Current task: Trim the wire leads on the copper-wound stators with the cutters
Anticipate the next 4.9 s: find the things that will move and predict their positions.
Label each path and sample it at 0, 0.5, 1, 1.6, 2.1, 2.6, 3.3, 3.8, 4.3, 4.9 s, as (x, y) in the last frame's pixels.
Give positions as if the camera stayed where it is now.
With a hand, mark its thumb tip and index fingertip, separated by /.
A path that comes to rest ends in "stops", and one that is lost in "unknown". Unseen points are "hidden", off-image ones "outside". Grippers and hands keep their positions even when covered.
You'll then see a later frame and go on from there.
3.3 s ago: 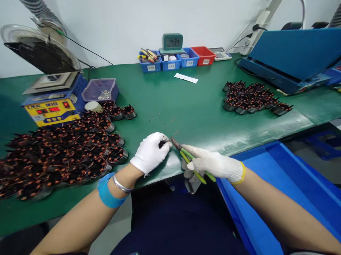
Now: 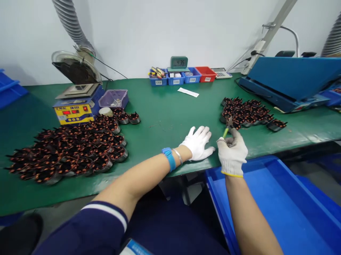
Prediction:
green-handled wire cutters: (230, 131) (227, 131) (232, 133) (219, 134) (209, 133) stops
copper-wound stator: hidden hidden hidden hidden hidden (162, 162) (170, 155) stops
left hand: (215, 149)/(212, 134) (183, 122)/(169, 113) (224, 123)/(220, 115) (197, 112)/(180, 105) (144, 149)/(131, 145) (159, 170)/(161, 165) (177, 163)/(170, 135) (175, 161)/(168, 133) (177, 159)/(166, 132) (174, 164)/(166, 130)
right hand: (220, 136)/(231, 128) (217, 138)/(227, 129) (223, 139)/(235, 130) (210, 139)/(215, 130) (200, 140)/(208, 127) (181, 157)/(182, 142) (181, 156)/(187, 162) (181, 156)/(186, 161) (179, 148)/(179, 152) (169, 147)/(172, 148)

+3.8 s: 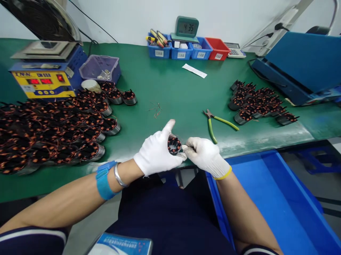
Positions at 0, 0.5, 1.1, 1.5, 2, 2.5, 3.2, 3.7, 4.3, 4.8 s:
left hand: (179, 153)/(172, 120) (182, 150)/(170, 118) (178, 155)/(170, 116) (178, 156)/(174, 117) (177, 156)/(175, 118) (177, 156)/(177, 121) (163, 133)/(157, 137) (160, 117)/(161, 119) (181, 149)/(181, 141) (180, 150)/(181, 143)
right hand: (184, 147)/(190, 152) (185, 138)/(183, 142) (173, 136)/(175, 137) (174, 136)/(175, 121) (190, 150)/(190, 139) (183, 151)/(180, 149) (182, 151)/(181, 153) (181, 151)/(179, 151) (196, 145)/(192, 147) (185, 144)/(186, 152)

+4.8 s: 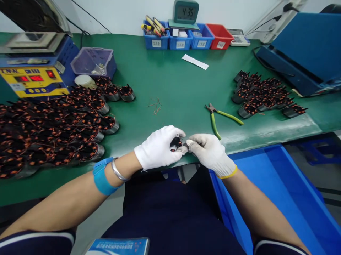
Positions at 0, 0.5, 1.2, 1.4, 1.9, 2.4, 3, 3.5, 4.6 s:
copper-wound stator: (176, 144) (176, 148) (177, 149) (178, 149) (177, 149) (185, 150) (181, 160) (178, 159) (165, 138)
left hand: (183, 147)/(183, 140) (183, 149)/(181, 146) (182, 150)/(181, 149) (181, 150)/(182, 149) (187, 164)/(187, 132) (188, 152)/(185, 150) (185, 144)/(182, 167) (183, 171)/(188, 156) (170, 141)/(171, 136)
right hand: (187, 141)/(188, 149) (190, 143)/(191, 150) (182, 152)/(187, 153) (179, 153)/(185, 155) (182, 148)/(186, 154) (192, 157)/(193, 164) (194, 167)/(196, 178) (186, 169)/(190, 181) (212, 139)/(225, 114)

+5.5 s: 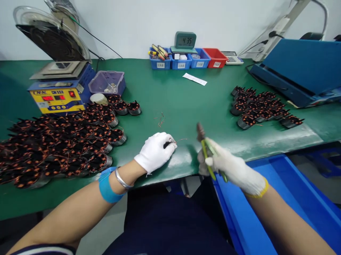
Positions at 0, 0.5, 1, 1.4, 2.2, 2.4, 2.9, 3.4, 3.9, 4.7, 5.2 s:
green-handled wire cutters: (209, 152) (192, 167) (193, 167) (193, 168) (192, 167) (192, 163) (189, 145) (189, 145) (189, 145) (189, 145) (238, 134)
copper-wound stator: (167, 145) (167, 146) (167, 146) (168, 145) (167, 146) (167, 146) (163, 149) (241, 126) (244, 110) stops
left hand: (174, 144)/(173, 146) (172, 144)/(172, 146) (172, 144)/(172, 146) (171, 144)/(171, 146) (172, 145)/(172, 147) (172, 146)/(172, 146) (159, 125)/(156, 120) (169, 131)/(162, 123) (173, 132)/(167, 126) (170, 131)/(165, 125) (217, 167)/(211, 136)
right hand: (203, 158)/(197, 138) (186, 180)/(178, 159) (185, 174)/(178, 160) (186, 176)/(179, 162) (183, 176)/(186, 169) (186, 171)/(186, 168) (165, 158)/(167, 130) (230, 126)/(237, 120) (235, 121)/(244, 115) (190, 148)/(193, 125) (226, 139)/(231, 130)

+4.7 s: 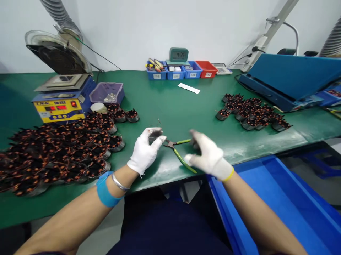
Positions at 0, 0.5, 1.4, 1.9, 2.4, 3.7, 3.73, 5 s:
green-handled wire cutters: (180, 149) (229, 136) stops
copper-wound stator: hidden hidden (97, 170) (168, 154) (177, 151) (180, 159) (179, 158) (175, 153)
left hand: (166, 134)/(161, 130) (211, 168)/(204, 139) (115, 175)/(99, 166) (181, 169)/(167, 145) (179, 159)/(177, 134) (179, 158)/(177, 152) (179, 158)/(177, 151) (182, 163)/(177, 149)
right hand: (185, 151)/(187, 129) (219, 142)/(224, 133) unknown

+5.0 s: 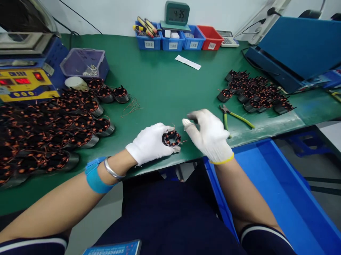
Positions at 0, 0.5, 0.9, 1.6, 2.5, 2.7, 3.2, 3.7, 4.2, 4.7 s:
left hand: (180, 149)/(174, 134) (179, 151)/(174, 135) (178, 151)/(173, 136) (178, 150)/(173, 136) (177, 150)/(173, 138) (177, 150)/(173, 138) (176, 150)/(172, 138) (162, 126)/(161, 129) (175, 147)/(176, 131) (177, 147)/(176, 140)
right hand: (183, 121)/(185, 121) (193, 130)/(195, 125) (180, 145)/(177, 139) (181, 148)/(179, 138) (181, 142)/(181, 143) (181, 142)/(180, 144) (180, 142)/(183, 149) (180, 145)/(183, 153) (178, 146)/(184, 155) (183, 145)/(189, 153)

